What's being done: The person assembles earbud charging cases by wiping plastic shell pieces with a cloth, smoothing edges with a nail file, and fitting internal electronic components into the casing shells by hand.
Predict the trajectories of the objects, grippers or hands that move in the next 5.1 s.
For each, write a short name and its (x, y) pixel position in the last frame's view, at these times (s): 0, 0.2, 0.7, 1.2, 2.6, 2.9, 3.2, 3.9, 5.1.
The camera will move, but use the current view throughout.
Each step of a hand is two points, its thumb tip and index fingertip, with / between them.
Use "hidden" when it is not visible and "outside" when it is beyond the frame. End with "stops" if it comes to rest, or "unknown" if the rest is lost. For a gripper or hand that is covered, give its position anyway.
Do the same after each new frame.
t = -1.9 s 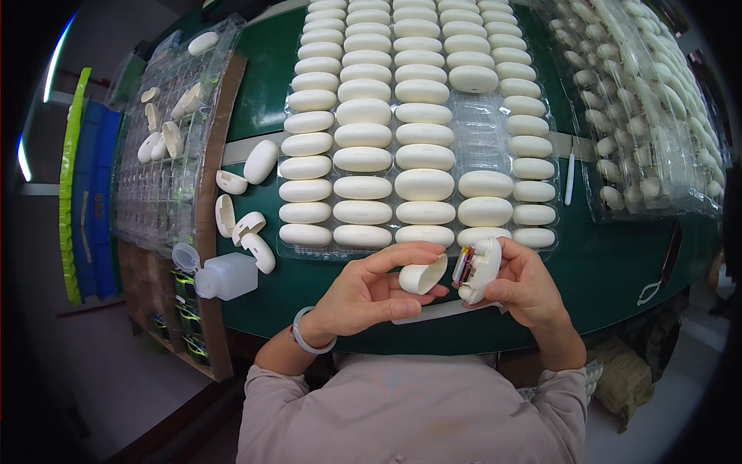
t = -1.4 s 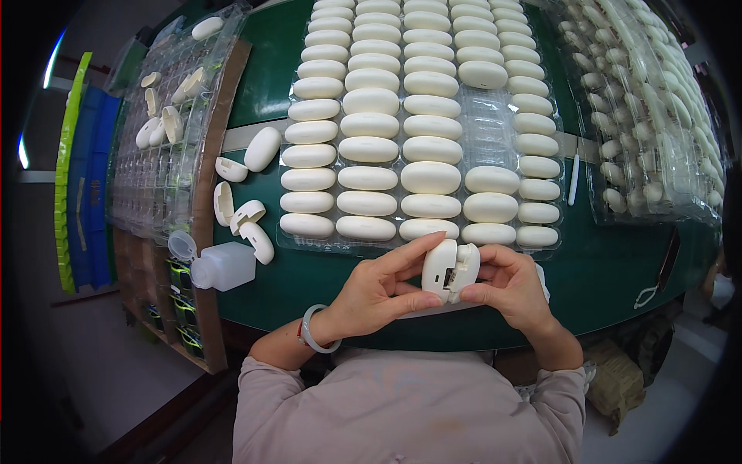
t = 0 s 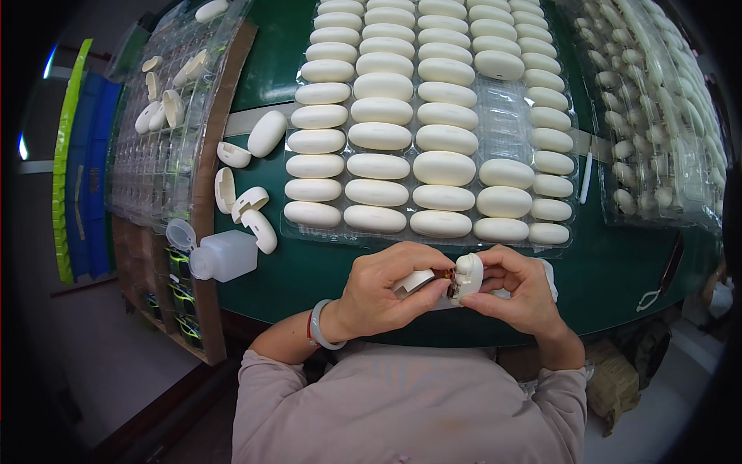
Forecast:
white outer case shell: (415, 282) (414, 283) (411, 278) (414, 280) (449, 276) (448, 276) (449, 278) (465, 297) (484, 284)
earbud case insert with lid and electronics: (466, 277) (463, 280) (463, 285) (463, 289) (472, 280) (471, 281) (471, 281) (474, 309) (499, 292)
left hand: (443, 286)/(448, 265) (439, 284)/(445, 267) (439, 286)/(442, 271) (440, 288)/(444, 274) (447, 308)/(459, 257) (449, 306)/(458, 258) (450, 307)/(459, 261) (440, 356)/(472, 246) (439, 235)/(482, 172)
right hand: (467, 302)/(466, 267) (465, 305)/(464, 270) (465, 308)/(465, 274) (464, 312)/(464, 277) (470, 305)/(467, 270) (468, 304)/(466, 271) (468, 305)/(468, 273) (456, 325)/(470, 280) (575, 204)/(467, 279)

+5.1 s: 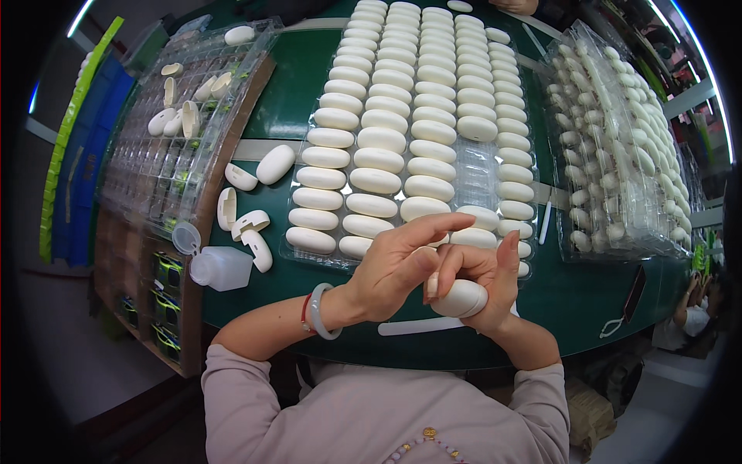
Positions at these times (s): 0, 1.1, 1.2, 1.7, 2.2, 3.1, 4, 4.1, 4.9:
white outer case shell: (456, 296) (418, 277) (421, 287) (422, 280) (423, 284) (416, 277) (448, 283) (448, 282) (504, 193)
earbud case insert with lid and electronics: (468, 302) (432, 270) (435, 275) (429, 269) (426, 270) (438, 291) (471, 278) (471, 277) (506, 188)
left hand: (425, 248)/(454, 212) (421, 289)/(426, 262) (417, 293)/(423, 262) (402, 283)/(415, 254) (400, 275)/(414, 271) (413, 283)/(426, 249) (443, 295)/(446, 252) (446, 298)/(447, 255) (443, 285)/(440, 257)
right hand: (526, 232)/(442, 293) (457, 277)/(430, 255) (461, 266)/(434, 249) (442, 299)/(433, 275) (450, 296)/(440, 282) (415, 312)/(421, 275) (473, 296)/(445, 290) (476, 297)/(447, 291) (507, 209)/(514, 179)

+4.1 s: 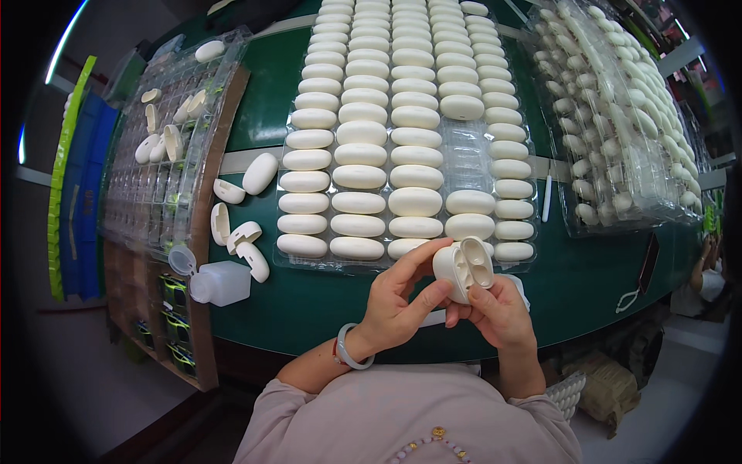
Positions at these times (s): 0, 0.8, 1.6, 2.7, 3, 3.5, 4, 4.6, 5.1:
white outer case shell: (449, 273) (501, 172) (471, 180) stops
earbud case insert with lid and electronics: (473, 266) (504, 167) (471, 176) stops
white outer case shell: (514, 252) (514, 252) (523, 246) (392, 253) (387, 268) (387, 268) (388, 278) (388, 276) (383, 271)
earbud case insert with lid and electronics: hidden hidden hidden (525, 250) (444, 278) (453, 280) (444, 272) (443, 276) (450, 290)
left hand: (447, 290)/(446, 244) (445, 276)/(439, 246) (511, 263)/(513, 240) (412, 266)/(414, 265) (430, 296)/(411, 276) (428, 290)/(410, 278) (432, 297)/(412, 282) (432, 291)/(414, 279) (429, 286)/(410, 277)
right hand: (480, 286)/(450, 281) (506, 189)/(510, 156) (630, 206)/(634, 196) (531, 275)/(520, 237) (453, 300)/(441, 270) (455, 292)/(456, 262) (483, 261)/(471, 245) (449, 301)/(442, 276) (460, 294)/(457, 284)

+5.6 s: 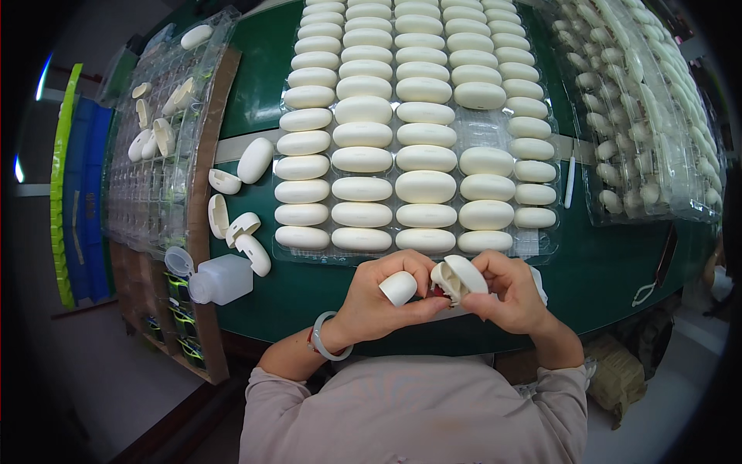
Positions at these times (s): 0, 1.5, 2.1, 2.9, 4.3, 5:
white outer case shell: (398, 288) (399, 310) (397, 288) (408, 295) (411, 269) (420, 296)
earbud case insert with lid and electronics: (457, 280) (462, 307) (460, 293) (468, 292) (459, 276) (465, 290)
gray nail file: (448, 312) hidden hidden hidden (585, 268) (468, 295)
left hand: (441, 308)/(424, 295) (443, 331)/(428, 319) (440, 318)/(423, 305) (446, 313)/(436, 301) (438, 288)/(447, 250) (449, 307)/(456, 269)
right hand: (465, 298)/(466, 276) (484, 379)/(481, 321) (540, 288)/(496, 247) (499, 299)/(476, 267) (596, 290)/(580, 251) (486, 323)/(474, 295)

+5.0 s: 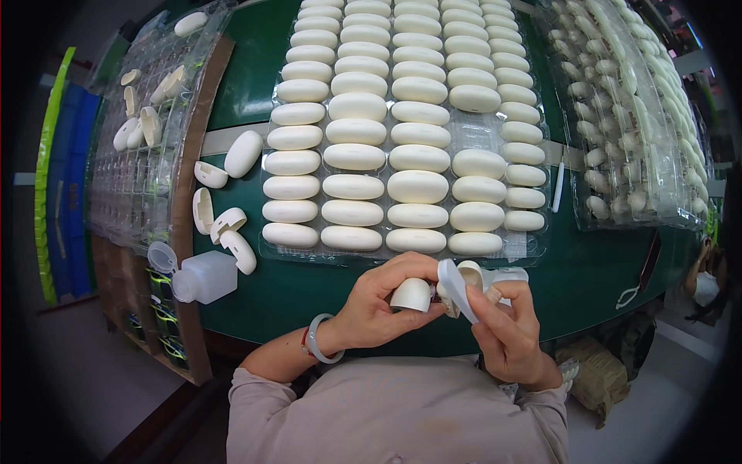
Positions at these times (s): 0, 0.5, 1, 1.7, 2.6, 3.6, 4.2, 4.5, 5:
white outer case shell: (410, 296) (406, 293) (413, 308) (398, 274) (381, 278) (395, 294) (399, 290) (403, 291) (404, 301)
earbud case insert with lid and electronics: (456, 290) (455, 289) (456, 286) (447, 284) (427, 291) (436, 322) (448, 298) (447, 303) (454, 312)
gray nail file: (460, 296) (492, 289) (488, 305) (487, 269) (483, 262) hidden hidden hidden (480, 310)
left hand: (439, 307)/(448, 269) (435, 307)/(447, 273) (437, 306)/(452, 276) (427, 293)/(435, 259) (407, 291)/(438, 244) (426, 318)/(455, 287) (440, 304)/(445, 270) (445, 312)/(448, 281) (445, 333)/(454, 296)
right hand: (476, 323)/(466, 295) (499, 316)/(501, 288) (506, 324)/(494, 307) (461, 307)/(464, 273) (460, 299)/(460, 278) (447, 320)/(441, 313) (465, 304)/(458, 292) (468, 316)/(459, 305) (463, 323)/(470, 310)

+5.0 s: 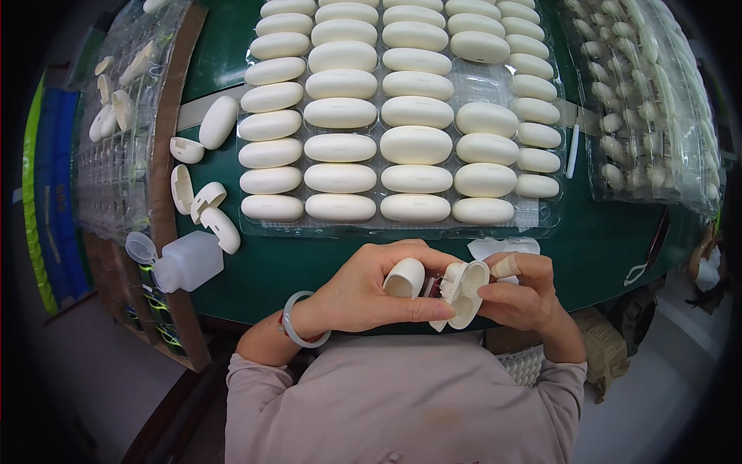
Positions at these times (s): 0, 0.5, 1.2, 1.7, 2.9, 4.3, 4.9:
earbud case insert with lid and electronics: (460, 292) (460, 294) (448, 287) (452, 300) (455, 303) (443, 307) (449, 299)
white wiping cloth: (503, 248) (503, 248) (470, 246) (472, 271) (545, 259) (472, 292) (489, 281)
left hand: (450, 317)/(460, 273) (450, 309)/(450, 278) (447, 291)/(443, 270) (454, 303)/(448, 283) (459, 303)/(447, 287) (450, 312)/(441, 292) (450, 304)/(441, 286)
right hand: (469, 301)/(479, 290) (485, 303)/(495, 290) (461, 315)/(472, 290) (476, 320)/(479, 302) (572, 256)/(579, 239) (482, 327)/(475, 321) (474, 318)/(485, 295)

